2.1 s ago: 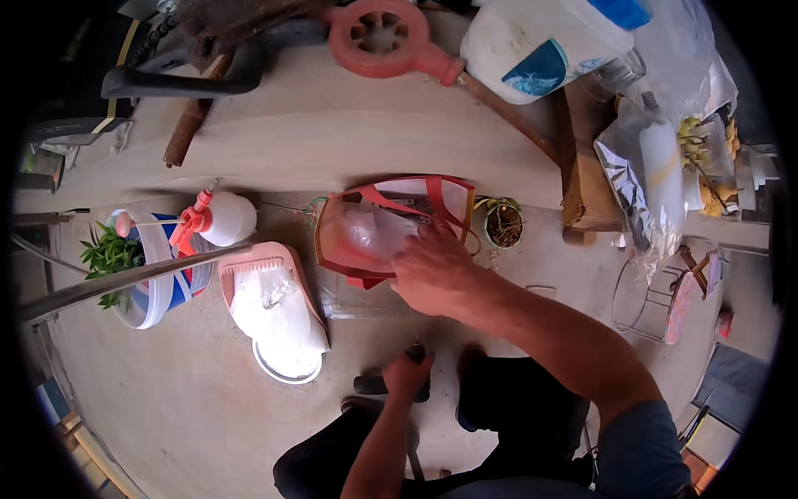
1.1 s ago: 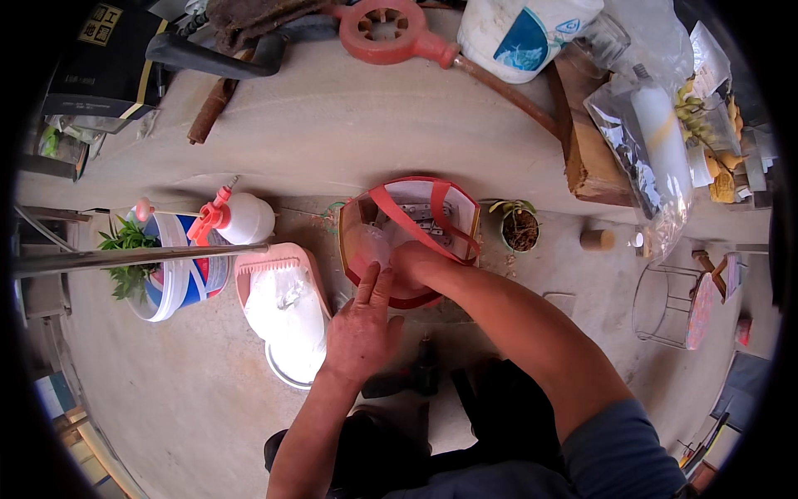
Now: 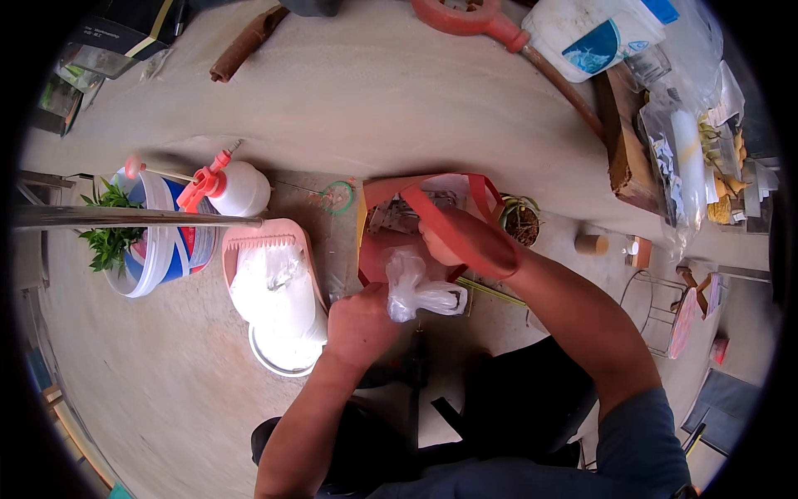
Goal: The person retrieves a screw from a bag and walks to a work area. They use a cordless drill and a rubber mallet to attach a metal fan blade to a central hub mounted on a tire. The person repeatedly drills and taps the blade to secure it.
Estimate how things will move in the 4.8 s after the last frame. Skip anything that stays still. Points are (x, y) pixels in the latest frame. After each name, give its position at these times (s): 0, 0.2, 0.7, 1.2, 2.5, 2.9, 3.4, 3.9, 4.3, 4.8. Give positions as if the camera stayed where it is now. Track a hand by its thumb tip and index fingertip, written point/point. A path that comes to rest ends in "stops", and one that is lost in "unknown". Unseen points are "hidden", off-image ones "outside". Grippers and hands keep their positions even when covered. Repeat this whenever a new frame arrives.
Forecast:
cordless drill: (413, 367) (413, 367) (413, 367) (413, 367) (402, 442) hidden hidden hidden hidden hidden
red tote bag: (421, 230) (418, 231) (419, 238) (426, 223) (408, 211) (408, 211) (408, 211) (408, 211) hidden hidden
clear plastic bag: (416, 287) (421, 294) (416, 296) (413, 240) (394, 218) (394, 218) (394, 218) hidden hidden hidden
silver screwdriver bit: hidden hidden hidden hidden (463, 352) outside hidden hidden hidden hidden
thin drill bit: hidden hidden hidden hidden (374, 386) outside hidden hidden hidden hidden
left hand: (395, 309)/(388, 302) (397, 316)/(397, 311) (402, 324)/(403, 318) (412, 283)/(397, 272) (408, 427)/(395, 418) unknown
right hand: (415, 235)/(414, 241) (396, 215)/(400, 218) (404, 196)/(406, 198) (432, 193)/(429, 190) (478, 332)/(469, 336) outside unknown

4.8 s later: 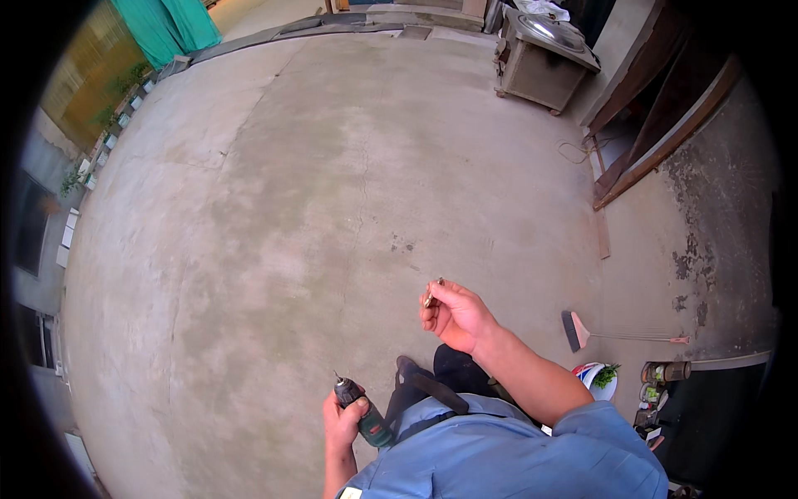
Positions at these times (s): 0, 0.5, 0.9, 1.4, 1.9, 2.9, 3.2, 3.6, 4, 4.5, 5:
cordless drill: (364, 415) (297, 331) (275, 275) (248, 252) (231, 248) (215, 229) (213, 204) (217, 149) (221, 113) (215, 90) (213, 68)
silver screwdriver bit: (433, 294) (320, 194) (286, 156) (259, 151) (244, 156) (212, 198) (212, 174) (220, 121) (227, 90) (228, 62) (228, 45)
thin drill bit: (335, 374) (264, 287) (250, 233) (229, 213) (215, 210) hidden hidden hidden hidden hidden hidden
left hand: (363, 402)/(360, 392) (288, 307)/(287, 303) (267, 244)/(268, 246) (240, 221)/(239, 227) (222, 218)/(222, 224) (202, 204)/(210, 200) (205, 176)/(209, 175) (223, 123)/(221, 129) (226, 89)/(226, 99) (228, 75)/(226, 78) (225, 56)/(224, 59)
right hand: (434, 285)/(435, 291) (322, 190)/(318, 191) (288, 153)/(282, 153) (263, 148)/(255, 147) (246, 152)/(241, 153) (211, 197)/(211, 201) (214, 168)/(215, 175) (209, 120)/(219, 127) (224, 84)/(228, 86) (230, 74)/(229, 79) (224, 59)/(226, 61)

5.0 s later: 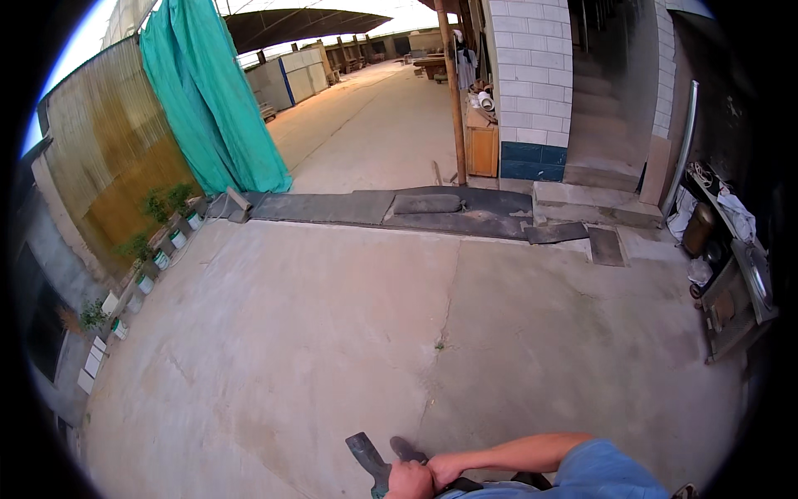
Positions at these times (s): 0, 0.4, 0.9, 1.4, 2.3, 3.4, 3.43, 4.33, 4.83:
cordless drill: (379, 472) (341, 335) (310, 242) (326, 187) (351, 134) (380, 103) (380, 102) (398, 87) (408, 80)
silver screwdriver bit: (429, 439) (372, 327) hidden hidden hidden hidden hidden hidden hidden
left hand: (430, 475)/(421, 474) (368, 339)/(364, 338) (335, 242)/(331, 246) (340, 187)/(338, 189) (361, 134)/(360, 138) (387, 103)/(385, 104) (387, 103)/(386, 104) (405, 87)/(403, 90) (414, 82)/(412, 83)
right hand: (434, 489)/(433, 483) (373, 360)/(379, 362) (338, 242)/(339, 241) (342, 190)/(346, 192) (364, 135)/(364, 135) (388, 103)/(387, 105) (388, 102)/(388, 104) (405, 87)/(405, 88) (413, 80)/(413, 82)

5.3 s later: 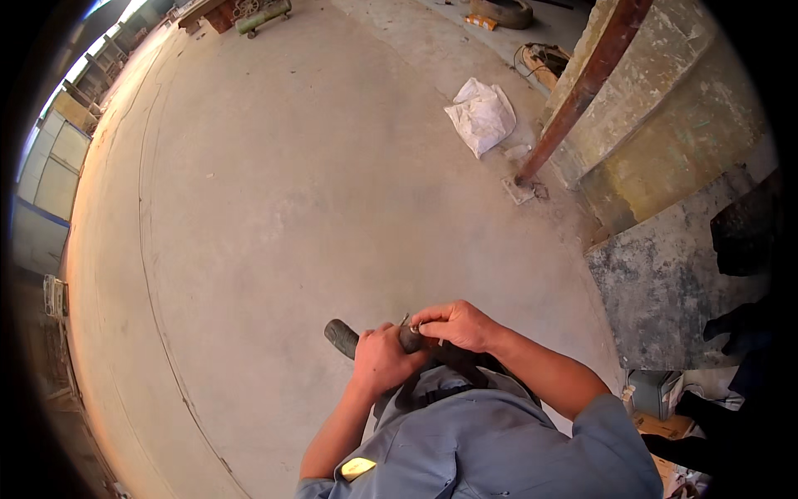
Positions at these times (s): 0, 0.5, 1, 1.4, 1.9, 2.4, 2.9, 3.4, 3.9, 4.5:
cordless drill: (380, 351) (337, 107) (324, 20) outside outside outside outside outside outside outside
silver screwdriver bit: (405, 319) (349, 96) (334, 16) outside outside hidden hidden hidden outside outside
left hand: (428, 351)/(410, 346) (357, 107)/(348, 111) (335, 19)/(330, 21) outside outside outside outside outside outside outside
right hand: (422, 331)/(411, 329) (372, 86)/(365, 89) (342, 23)/(339, 27) outside/(341, 1) outside outside outside outside outside outside

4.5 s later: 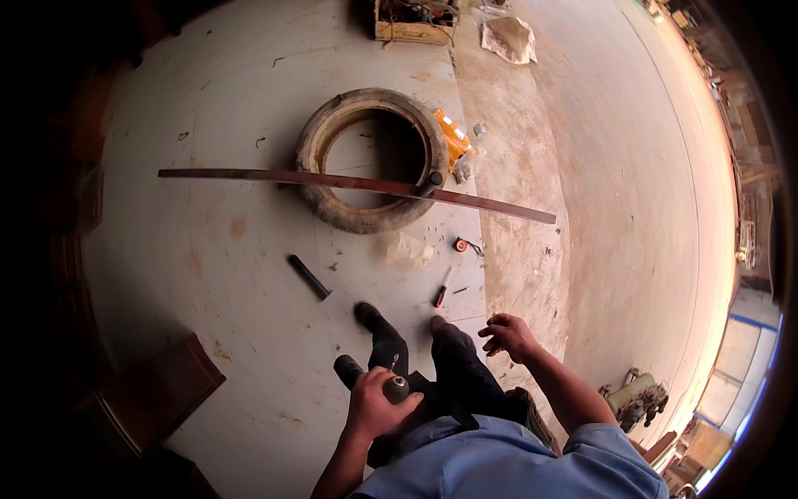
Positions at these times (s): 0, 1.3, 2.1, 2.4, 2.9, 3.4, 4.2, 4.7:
cordless drill: (384, 389) (403, 269) (417, 271) (405, 279) (406, 282) stops
silver screwdriver bit: (394, 362) hidden (428, 255) hidden hidden hidden (430, 258) (418, 263)
left hand: (419, 395)/(398, 387) (405, 271)/(406, 265) (425, 274)/(424, 268) (417, 282)/(414, 277) (419, 291)/(421, 277) (413, 283)/(415, 267) (407, 274)/(415, 272) (406, 276)/(413, 276)
right hand: (488, 328)/(486, 323) (434, 272)/(437, 274) (433, 249)/(428, 251) (438, 253)/(436, 253) (415, 280)/(412, 271) (433, 259)/(431, 259) (434, 253)/(431, 251) (423, 255)/(419, 254)

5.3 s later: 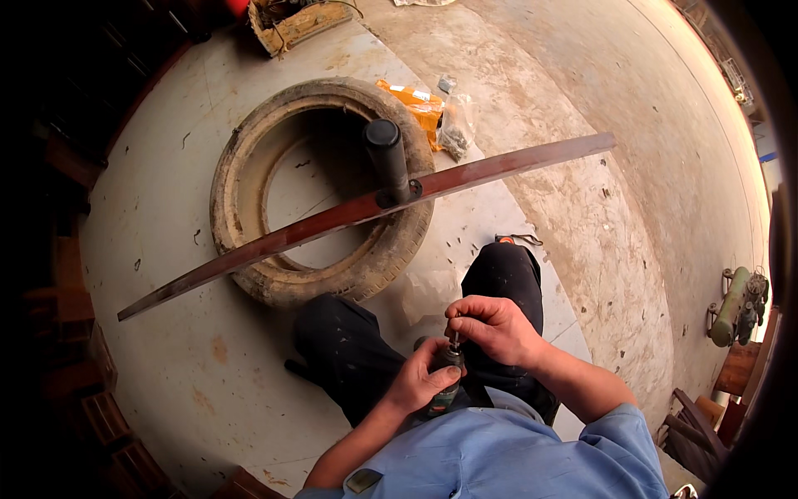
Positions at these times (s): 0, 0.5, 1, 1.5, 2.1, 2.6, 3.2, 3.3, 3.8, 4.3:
right hand: (454, 322)/(447, 322) (460, 324)/(451, 321) (464, 325)/(455, 323) (460, 329)/(451, 327) (465, 332)/(456, 331) (463, 336)/(456, 335) (467, 337)/(458, 337) (469, 336)/(459, 338) (468, 338)/(461, 340) (468, 344)/(462, 345)

